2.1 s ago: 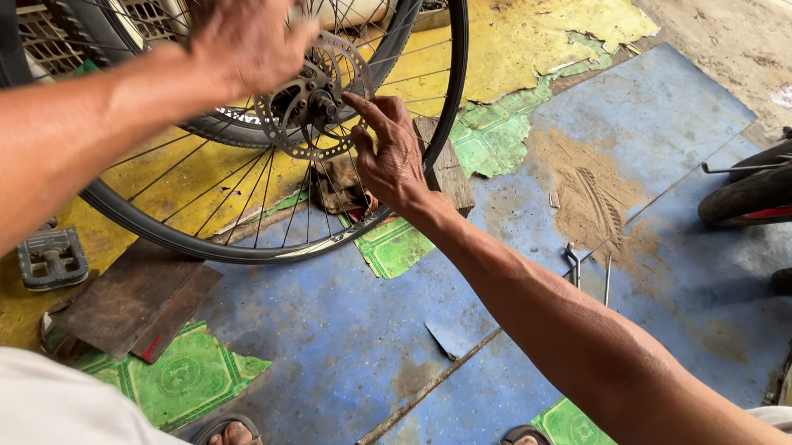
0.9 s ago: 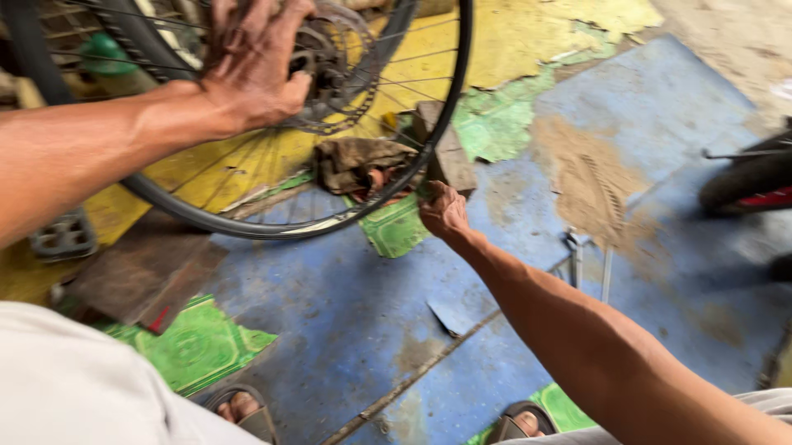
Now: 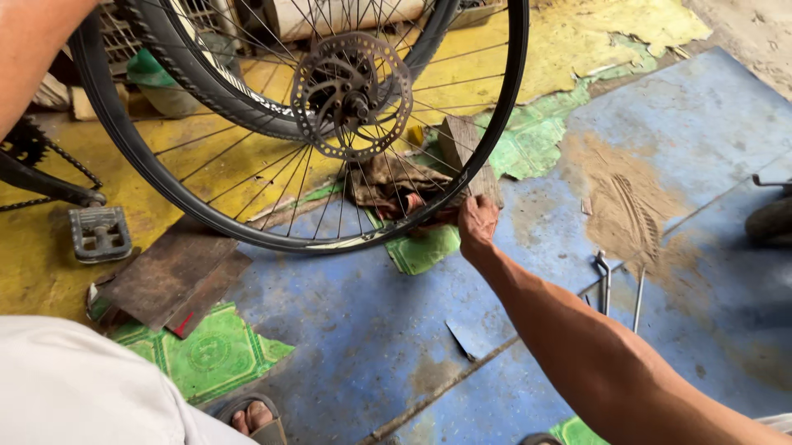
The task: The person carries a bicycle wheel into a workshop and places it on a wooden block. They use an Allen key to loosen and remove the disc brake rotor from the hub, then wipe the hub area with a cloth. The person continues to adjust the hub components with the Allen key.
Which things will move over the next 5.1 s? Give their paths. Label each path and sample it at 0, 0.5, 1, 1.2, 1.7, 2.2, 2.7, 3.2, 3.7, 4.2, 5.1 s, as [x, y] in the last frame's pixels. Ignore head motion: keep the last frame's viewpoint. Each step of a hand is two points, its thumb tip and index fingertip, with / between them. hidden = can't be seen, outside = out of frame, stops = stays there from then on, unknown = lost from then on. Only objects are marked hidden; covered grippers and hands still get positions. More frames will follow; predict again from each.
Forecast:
bicycle wheel with disc rotor: [327, 85] [328, 83] [320, 56] [327, 66] [339, 78] [347, 88] [349, 82] [348, 78] [348, 71] [346, 69] [339, 72]
dirty orange-brown rag: [402, 189] [458, 201] [511, 99] [445, 106] [402, 175] [414, 176] [417, 175] [416, 182] [408, 191] [428, 180] [427, 237]
right hand: [470, 190]/[465, 198] [494, 149]/[489, 157] [600, 29]/[577, 7] [488, 19]/[481, 9] [381, 120]/[395, 89] [405, 104]/[375, 85] [417, 96]/[398, 79] [417, 95]/[408, 77] [398, 126]/[392, 106] [362, 137]/[360, 97] [580, 197]/[571, 214]

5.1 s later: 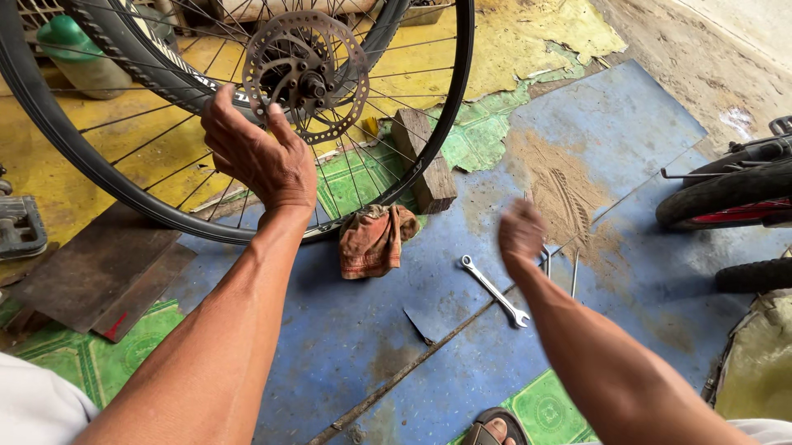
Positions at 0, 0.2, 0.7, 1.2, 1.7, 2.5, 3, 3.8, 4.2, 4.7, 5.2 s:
long thin Allen key: [574, 277] [574, 277] [563, 301] [562, 287] [501, 243] [378, 153] [374, 156] [402, 120] [423, 104] [424, 94] [429, 61]
left hand: [276, 105]/[231, 86] [271, 108]/[233, 89] [286, 112]/[252, 91] [322, 110]/[291, 91] [338, 87]/[306, 86] [327, 80]/[314, 88] [328, 81]/[312, 88] [329, 86]/[316, 87] [328, 90]/[312, 81] [330, 87]/[305, 75] [332, 92]/[319, 87]
right hand: [515, 195]/[508, 212] [588, 282]/[581, 295] [569, 296]/[566, 306] [563, 294]/[563, 300] [493, 119]/[484, 111] [377, 152]/[367, 139] [371, 153]/[364, 141] [391, 112]/[382, 108] [392, 95]/[384, 94] [387, 85]/[374, 80] [387, 67]/[376, 66]

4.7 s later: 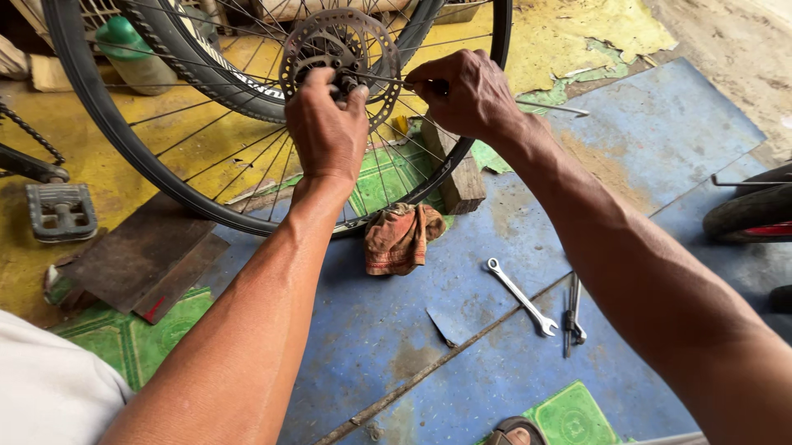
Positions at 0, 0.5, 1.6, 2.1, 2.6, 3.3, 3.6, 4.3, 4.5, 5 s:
long thin Allen key: [464, 95] [472, 63] [486, 35] [484, 39] [484, 33] [489, 20] [492, 24] [491, 25] [493, 28] [487, 37]
left hand: [365, 88]/[342, 76] [367, 93]/[355, 88] [342, 78]/[356, 79] [341, 84]/[361, 80] [341, 85]/[354, 81] [346, 84]/[353, 78] [342, 94]/[353, 90] [343, 89]/[362, 93] [347, 80]/[366, 81] [345, 75]/[351, 76]
right hand: [423, 85]/[410, 81] [424, 67]/[413, 66] [424, 44]/[414, 57] [423, 47]/[414, 55] [421, 47]/[412, 54] [422, 45]/[415, 48] [431, 47]/[425, 50] [432, 39]/[421, 46] [429, 46]/[421, 49] [428, 47]/[419, 55]

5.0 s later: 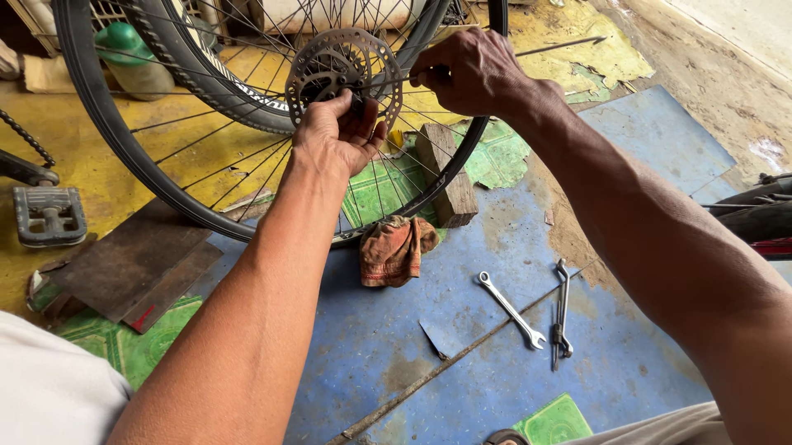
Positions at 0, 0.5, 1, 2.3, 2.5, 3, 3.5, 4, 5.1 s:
bicycle wheel with disc rotor: [314, 77] [316, 78] [315, 77] [315, 73] [313, 73] [316, 71] [318, 72] [316, 69] [394, 77]
long thin Allen key: [483, 62] [485, 50] [487, 50] [487, 84] [482, 84] [489, 54] [495, 55] [515, 53] [531, 85]
left hand: [344, 92]/[350, 93] [343, 107]/[354, 103] [344, 104]/[358, 99] [352, 99]/[359, 104] [353, 103]/[354, 111] [354, 103]/[361, 104] [360, 106]/[367, 107] [354, 106]/[362, 115] [370, 55]/[371, 58]
right hand: [425, 69]/[416, 76] [424, 64]/[417, 73] [424, 62]/[414, 73] [415, 93]/[397, 95] [417, 83]/[398, 88] [393, 78]/[376, 83] [408, 77]/[390, 83] [421, 62]/[410, 61] [465, 87]/[471, 78]

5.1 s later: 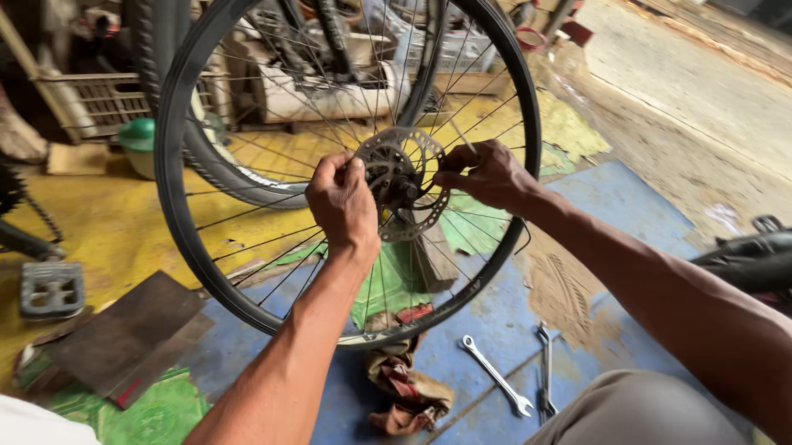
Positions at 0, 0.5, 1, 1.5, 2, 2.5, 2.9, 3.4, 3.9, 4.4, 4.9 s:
bicycle wheel with disc rotor: [377, 173] [450, 207] [451, 238] [461, 241] [465, 235] [473, 243] [470, 249] [470, 248] [454, 250] stops
long thin Allen key: [495, 179] [559, 234] [543, 259] [552, 265] [556, 272] [587, 280] [586, 273] [598, 268] [596, 362] [554, 398] [608, 343]
offset ring wrench: [547, 368] [547, 368] [547, 368] [547, 368] [547, 368] [547, 368] [547, 368] [547, 368] [547, 368] [556, 402] [586, 367]
left hand: [357, 158]/[358, 159] [443, 174]/[448, 170] [460, 192]/[458, 182] [468, 196]/[463, 192] [483, 197]/[479, 193] [491, 206]/[486, 202] [482, 213]/[482, 215] [496, 223]/[489, 223] [480, 255]/[463, 223] [467, 256]/[458, 227] [481, 255]/[460, 213]
right hand: [439, 181]/[444, 172] [502, 214]/[505, 217] [496, 237]/[504, 246] [507, 228]/[521, 241] [515, 223]/[524, 243] [545, 241]/[556, 262] [532, 243]/[571, 271] [535, 235]/[569, 254] [558, 356]/[573, 372] [529, 405]/[531, 408] [551, 329]/[585, 350]

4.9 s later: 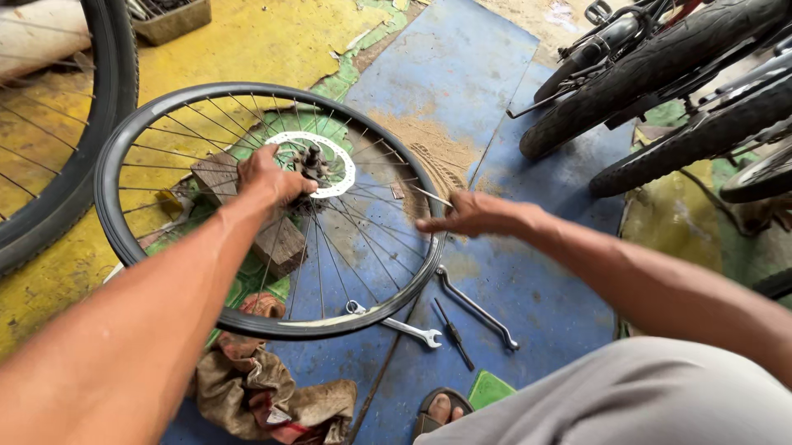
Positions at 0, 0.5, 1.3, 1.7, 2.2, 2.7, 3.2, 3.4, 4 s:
long thin Allen key: [483, 218] [427, 177] [432, 202] [390, 192] [389, 200] [391, 200] [404, 196] [419, 198] [425, 184]
left hand: [321, 185]/[273, 142] [332, 190]/[287, 150] [317, 180]/[315, 158] [314, 177]/[322, 156] [315, 175]/[333, 162] [318, 170]/[329, 169] [332, 150]/[332, 147] [305, 121]/[302, 121] [192, 107]/[176, 74]
right hand: [426, 232]/[466, 232] [355, 168]/[409, 161] [364, 181]/[362, 187] [348, 181]/[360, 197] [347, 186]/[351, 205] [350, 182]/[351, 200] [366, 185]/[369, 203] [360, 179]/[364, 191] [348, 178]/[352, 177]

